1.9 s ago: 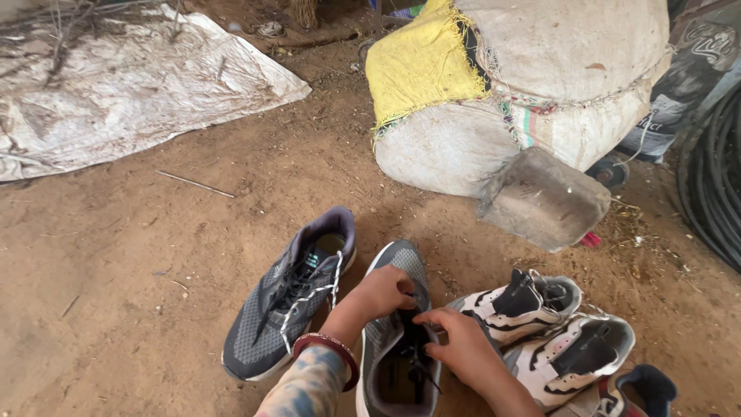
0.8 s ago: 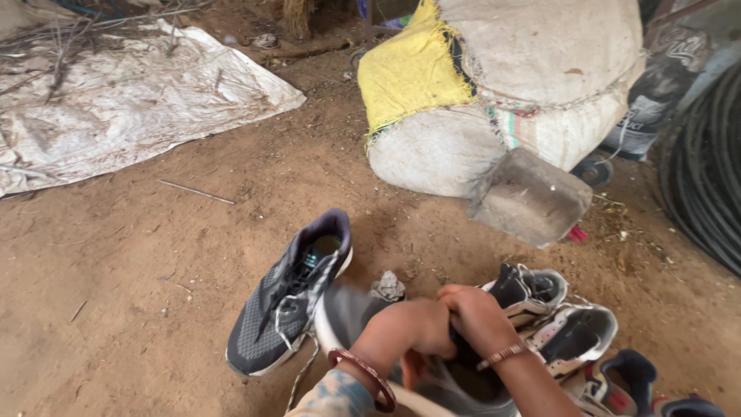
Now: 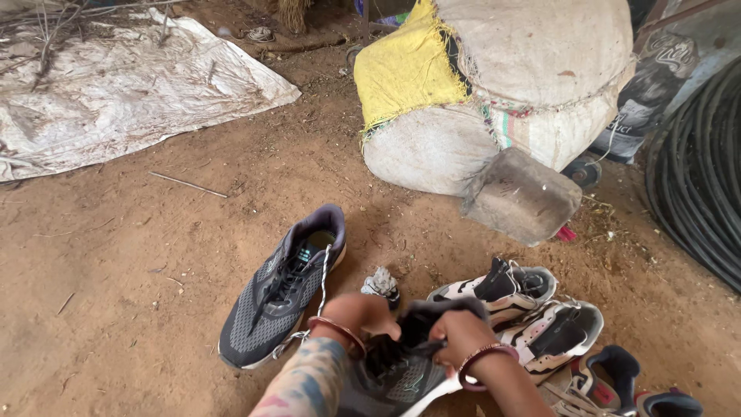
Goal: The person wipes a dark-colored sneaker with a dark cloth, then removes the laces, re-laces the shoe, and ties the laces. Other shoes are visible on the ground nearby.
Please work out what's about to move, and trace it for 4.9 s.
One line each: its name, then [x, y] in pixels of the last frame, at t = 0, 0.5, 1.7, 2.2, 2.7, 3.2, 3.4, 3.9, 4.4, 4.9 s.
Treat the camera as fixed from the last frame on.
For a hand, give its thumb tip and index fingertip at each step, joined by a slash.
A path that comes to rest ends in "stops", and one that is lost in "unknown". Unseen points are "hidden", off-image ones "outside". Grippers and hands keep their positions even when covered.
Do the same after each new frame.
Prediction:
dark grey mesh sneaker: [403, 365] [411, 368] [409, 408] outside outside [413, 410] stops
black shoelace: [384, 358] [413, 375] [413, 387] [415, 399] [414, 408] [417, 397] [417, 393] [415, 408] stops
left hand: [397, 341]/[378, 332] [384, 311]/[379, 311] [420, 341]/[417, 355] [433, 346]/[421, 361] [421, 372]/[406, 360] [427, 356]/[415, 371] [427, 367]/[415, 376] [417, 380]/[404, 392] [413, 365]/[407, 375] [422, 366]/[416, 362]
right hand: [443, 362]/[438, 353] [436, 363]/[428, 342] [448, 358]/[442, 359] [450, 358]/[443, 358] [441, 367]/[433, 363] [440, 373]/[437, 369] [443, 370]/[437, 366] [439, 392]/[441, 385] [439, 401]/[445, 393] [444, 391]/[440, 382]

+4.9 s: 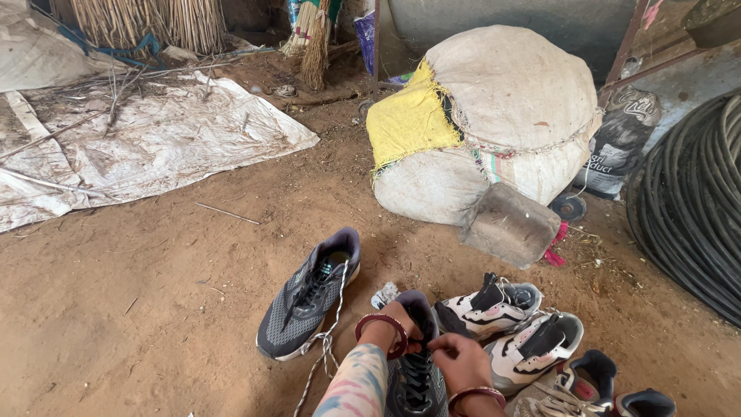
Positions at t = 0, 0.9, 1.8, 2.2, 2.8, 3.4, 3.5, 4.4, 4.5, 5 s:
left hand: [422, 335]/[417, 335] [421, 347]/[421, 341] [414, 341]/[418, 336] [419, 327]/[420, 329] [415, 277]/[404, 267] [420, 345]/[414, 342] [425, 334]/[420, 336] [415, 254]/[403, 238] [412, 266]/[406, 259] [407, 323]/[401, 320]
right hand: [439, 350]/[436, 345] [434, 346]/[431, 339] [428, 351]/[434, 348] [431, 334]/[433, 339] [437, 328]/[432, 336] [461, 307]/[457, 309] [478, 300]/[476, 304] [456, 323]/[458, 308] [454, 323]/[458, 304] [422, 377]/[414, 348]

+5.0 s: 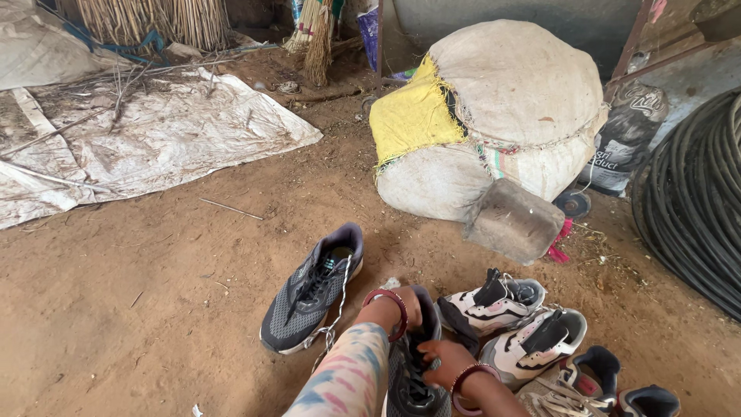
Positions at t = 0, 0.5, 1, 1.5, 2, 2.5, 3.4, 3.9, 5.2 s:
dark grey mesh sneaker: [415, 365] [417, 363] [415, 367] [419, 365] [418, 367] [421, 363] [419, 376] [419, 383] [420, 382]
left hand: [413, 321]/[408, 318] [386, 315]/[384, 307] [395, 334]/[392, 320] [409, 339]/[402, 329] [415, 285]/[406, 288] [407, 314]/[412, 312] [404, 311]/[399, 299] [390, 333]/[399, 324] [393, 337]/[403, 333]
right hand: [428, 375]/[420, 346] [450, 355]/[443, 346] [420, 353]/[423, 314] [432, 336]/[435, 330] [500, 287]/[501, 284] [498, 290]/[513, 269] [408, 354]/[414, 348] [402, 353]/[409, 350] [410, 351]/[414, 345]

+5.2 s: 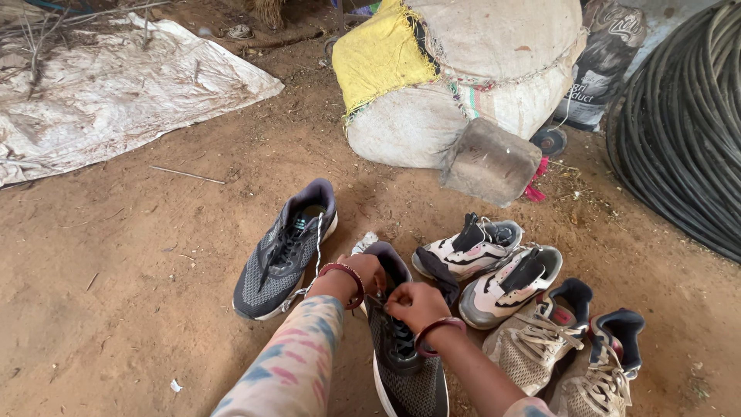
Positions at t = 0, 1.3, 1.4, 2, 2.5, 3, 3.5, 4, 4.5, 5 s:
dark grey mesh sneaker: [402, 336] [392, 322] [390, 323] [393, 322] [395, 327] [397, 332] [394, 327] [389, 329] [381, 324] [390, 316]
black shoelace: [398, 331] hidden hidden [394, 322] [395, 325] [394, 332] [394, 321] [375, 310] [381, 321] [394, 318]
left hand: [372, 295]/[382, 290] [367, 288]/[365, 281] [370, 289]/[368, 279] [371, 286]/[370, 277] [374, 298]/[366, 279] [371, 290]/[363, 276] [368, 289]/[368, 282] [368, 291]/[372, 290] [352, 282]/[350, 279] [363, 292]/[364, 284]
right hand: [389, 307]/[393, 301] [386, 309]/[392, 303] [385, 311]/[391, 304] [403, 331]/[401, 323] [390, 303]/[402, 295] [387, 324]/[388, 318] [404, 319]/[407, 313] [369, 317]/[379, 316] [395, 350]/[402, 354] [446, 252]/[450, 261]

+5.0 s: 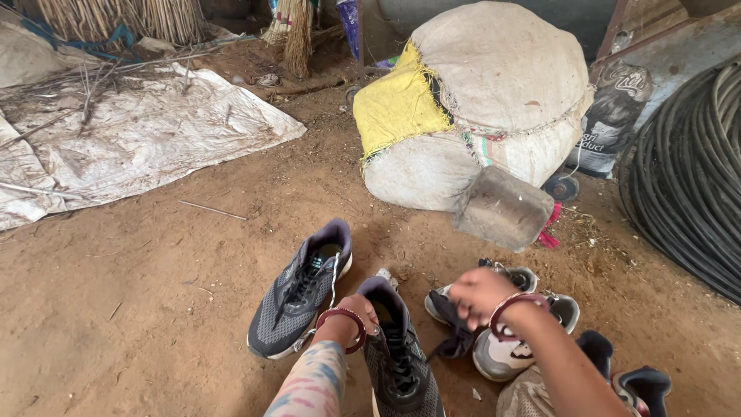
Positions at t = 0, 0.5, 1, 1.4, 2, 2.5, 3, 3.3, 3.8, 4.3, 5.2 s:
dark grey mesh sneaker: [398, 359] [398, 355] [401, 358] [401, 364] [412, 354] [444, 317] [479, 225] [497, 230] [429, 167] [413, 166] [391, 191]
black shoelace: [403, 361] [400, 361] [402, 355] [398, 359] [411, 348] [448, 307] [493, 211] [514, 204] [511, 157] [492, 146] [453, 143]
left hand: [372, 333]/[373, 324] [375, 325]/[375, 319] [405, 311]/[386, 302] [400, 326]/[398, 319] [405, 295]/[394, 293] [427, 258]/[419, 275] [522, 136]/[477, 140] [457, 100]/[407, 58] [341, 76]/[402, 79] [345, 48]/[422, 63] [308, 82]/[382, 78]
right hand: [456, 296]/[459, 305] [421, 300]/[415, 310] [432, 315]/[429, 315] [406, 338]/[413, 333] [417, 317]/[415, 312] [451, 266]/[450, 261] [529, 161]/[524, 155] [568, 161]/[559, 161] [598, 86]/[576, 91] [514, 109]/[523, 112] [483, 129]/[477, 97]

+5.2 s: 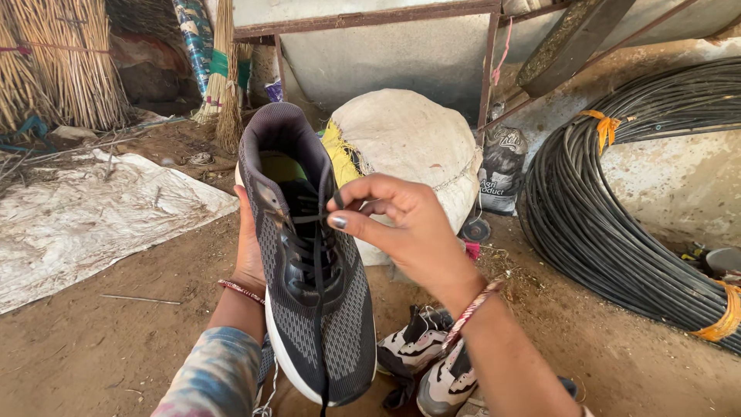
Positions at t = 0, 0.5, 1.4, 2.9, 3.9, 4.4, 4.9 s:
dark grey mesh sneaker: [307, 255] [312, 258] [303, 242] [296, 247] [316, 253] [314, 253] [322, 258]
black shoelace: [316, 237] [322, 233] [304, 269] [315, 235] [330, 262] [329, 259] [337, 268]
left hand: [236, 187]/[294, 174] [247, 191]/[278, 199] [232, 178]/[287, 166] [225, 182]/[286, 173] [254, 177]/[305, 176] [255, 177]/[305, 175] [274, 173]/[322, 181]
right hand: [339, 223]/[334, 206] [380, 187]/[366, 171] [302, 251]/[292, 233] [390, 180]/[393, 172] [328, 238]/[330, 226] [334, 239]/[337, 233] [320, 238]/[350, 251]

